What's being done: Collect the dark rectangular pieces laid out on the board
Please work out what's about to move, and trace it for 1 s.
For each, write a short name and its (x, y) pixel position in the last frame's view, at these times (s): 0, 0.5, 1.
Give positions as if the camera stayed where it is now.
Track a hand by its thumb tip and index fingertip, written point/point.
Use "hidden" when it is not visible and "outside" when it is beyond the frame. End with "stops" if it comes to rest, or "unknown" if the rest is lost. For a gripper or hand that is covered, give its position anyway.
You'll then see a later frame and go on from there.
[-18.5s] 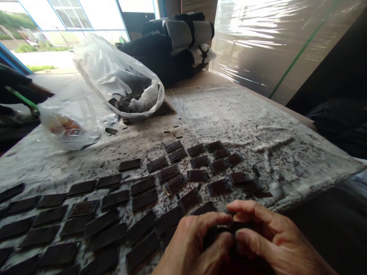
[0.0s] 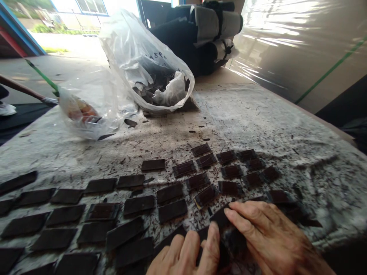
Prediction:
right hand: (251, 234)/(227, 217) (244, 252)/(217, 225) outside

